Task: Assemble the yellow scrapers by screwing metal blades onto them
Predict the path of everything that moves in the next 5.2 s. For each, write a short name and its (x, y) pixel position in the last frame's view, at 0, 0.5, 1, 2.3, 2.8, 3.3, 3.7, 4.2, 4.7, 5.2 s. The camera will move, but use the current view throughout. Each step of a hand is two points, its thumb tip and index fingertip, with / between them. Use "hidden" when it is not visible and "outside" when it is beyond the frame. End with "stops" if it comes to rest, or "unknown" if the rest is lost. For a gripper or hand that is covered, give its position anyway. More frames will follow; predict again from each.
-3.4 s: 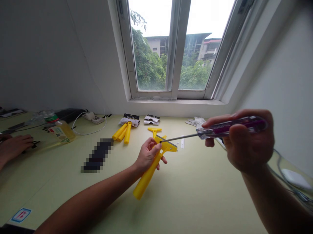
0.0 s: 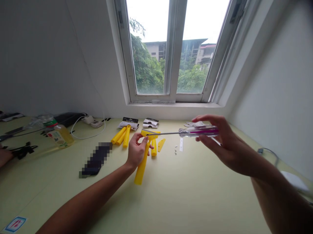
purple-handled screwdriver: (186, 133) (183, 133) (182, 132) (184, 129) (179, 130) (187, 122) (207, 144) (197, 141) (205, 149) (205, 149)
yellow scraper: (143, 160) (143, 158) (142, 159) (143, 156) (140, 156) (135, 144) (138, 148) (142, 158) stops
left hand: (150, 137)/(146, 137) (148, 135)/(145, 135) (148, 136)/(146, 136) (148, 135)/(145, 135) (145, 135)/(142, 134) (137, 125)/(131, 123) (143, 133)/(139, 126) (146, 143)/(140, 139) (146, 144)/(144, 145) (146, 144)/(144, 145)
right hand: (200, 135)/(198, 122) (197, 130)/(196, 128) (197, 132)/(195, 125) (198, 131)/(198, 123) (190, 127)/(191, 131) (205, 116)/(203, 121) (213, 147)/(217, 145) (194, 145)/(195, 145) (157, 123)/(159, 122) (154, 120)/(156, 120)

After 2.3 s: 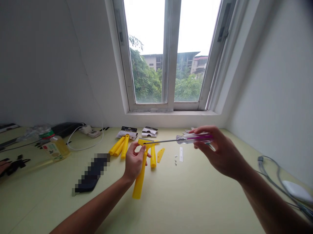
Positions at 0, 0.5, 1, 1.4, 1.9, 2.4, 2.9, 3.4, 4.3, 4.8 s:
purple-handled screwdriver: (182, 139) (177, 140) (185, 132) (206, 153) (197, 150) (205, 159) stops
yellow scraper: (141, 169) (138, 168) (134, 156) (136, 160) (140, 171) (140, 175) (141, 174) (135, 164) (149, 142) (152, 144)
black and white packaging card: (150, 130) (150, 130) (150, 130) (150, 130) (150, 130) (149, 130) (147, 130) (161, 139) (154, 161) (156, 162)
left hand: (146, 146)/(144, 146) (143, 146)/(140, 144) (135, 135)/(130, 133) (141, 143)/(138, 136) (145, 154)/(139, 150) (145, 155)/(142, 156) (145, 155)/(143, 156) (136, 144)/(135, 146) (148, 132)/(148, 131) (149, 132)/(146, 132)
right hand: (195, 142)/(195, 133) (188, 137)/(190, 141) (201, 126)/(200, 131) (212, 156)/(217, 155) (194, 155)/(195, 155) (155, 131)/(158, 131) (153, 129)/(155, 129) (167, 141)/(167, 140) (166, 154)/(165, 158) (168, 152)/(168, 155)

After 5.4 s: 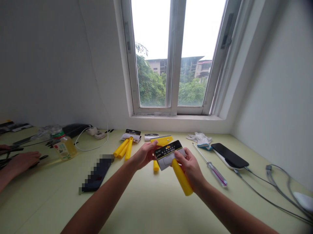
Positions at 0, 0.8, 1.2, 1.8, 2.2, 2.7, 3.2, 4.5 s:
yellow scraper: (177, 168) (178, 171) (179, 166) (164, 165) (154, 171) (129, 149) (124, 150) (126, 149)
black and white packaging card: (169, 155) (172, 152) (175, 145) (170, 145) (170, 146) (136, 132) (133, 135) (131, 134)
left hand: (159, 142)/(166, 145) (164, 147)/(160, 137) (169, 154)/(162, 133) (161, 141)/(161, 139) (168, 156)/(159, 137) (137, 136)/(135, 131) (131, 137)/(129, 134) (158, 179)/(160, 173)
right hand: (176, 152)/(178, 154) (178, 151)/(183, 148) (182, 145)/(185, 138) (175, 146)/(175, 144) (175, 146)/(181, 150) (172, 154)/(171, 154) (175, 154)/(173, 156) (177, 154)/(173, 154)

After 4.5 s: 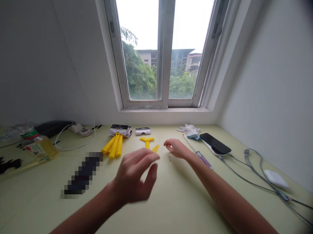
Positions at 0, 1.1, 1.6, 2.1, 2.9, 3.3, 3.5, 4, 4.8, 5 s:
yellow scraper: (147, 144) (141, 146) (150, 165) (147, 168) (149, 167) (149, 167) (149, 167) (149, 168) (156, 179) (156, 180)
metal blade: hidden (178, 151) (181, 154) (181, 159) (184, 169) (183, 169) (182, 169) (180, 169) (164, 152) (165, 153)
left hand: (148, 174)/(151, 168) (146, 146)/(144, 146) (156, 166)/(153, 162) (156, 168)/(153, 165) (157, 167)/(154, 165) (157, 167)/(154, 165) (157, 168)/(154, 165) (158, 169)/(153, 164) (166, 177)/(162, 168) (166, 179)/(163, 171)
right hand: (168, 146)/(164, 147) (177, 154)/(179, 146) (183, 158)/(183, 156) (186, 164)/(181, 163) (189, 171)/(184, 168) (188, 170)/(185, 166) (189, 170)/(184, 166) (186, 170)/(185, 171) (163, 152)/(163, 153) (164, 154)/(164, 155)

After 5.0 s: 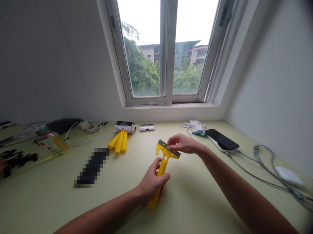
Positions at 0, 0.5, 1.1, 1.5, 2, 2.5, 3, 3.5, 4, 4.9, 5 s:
yellow scraper: (160, 174) (160, 181) (155, 178) (152, 177) (147, 170) (147, 169) (153, 176) (153, 177) (154, 179) (153, 182) (153, 182)
metal blade: (169, 148) (168, 152) (160, 150) (157, 149) (150, 145) (148, 145) (155, 149) (153, 149) (150, 151) stops
yellow blade cover plate: (158, 150) (158, 150) (158, 150) (158, 150) (158, 150) (154, 140) hidden (136, 147) (148, 150) (149, 153) (150, 154)
left hand: (171, 173)/(168, 166) (166, 161)/(166, 161) (160, 148)/(160, 151) (156, 146)/(155, 150) (150, 143)/(148, 146) (147, 142)/(146, 146) (153, 146)/(152, 149) (153, 148)/(153, 150) (154, 151)/(156, 153) stops
right hand: (168, 149)/(168, 150) (167, 153)/(169, 154) (170, 143)/(167, 145) (177, 147)/(175, 147) (169, 143)/(164, 141) (165, 141)/(162, 140) (169, 138)/(173, 137) (163, 145)/(161, 144) (163, 151)/(162, 152) stops

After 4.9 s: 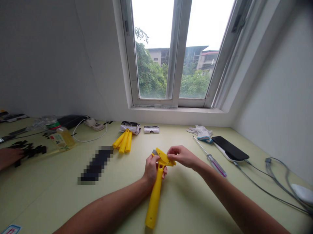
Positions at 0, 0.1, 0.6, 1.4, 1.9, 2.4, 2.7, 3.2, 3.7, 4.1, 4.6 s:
metal blade: (156, 153) (156, 154) (156, 154) (155, 153) (155, 153) (164, 157) (163, 157) (160, 156) (158, 155) hidden hidden
yellow blade cover plate: (165, 157) (165, 157) (165, 157) (164, 156) (164, 156) (164, 149) (163, 151) (162, 152) (165, 155) (162, 158) (159, 158)
right hand: (168, 157)/(168, 159) (168, 157)/(167, 157) (163, 163)/(159, 157) (165, 159)/(161, 153) (165, 158)/(161, 155) (170, 152)/(165, 148) (168, 155)/(164, 150) (168, 156)/(163, 151) (167, 157)/(162, 153) (163, 162)/(159, 159) (164, 161)/(158, 162)

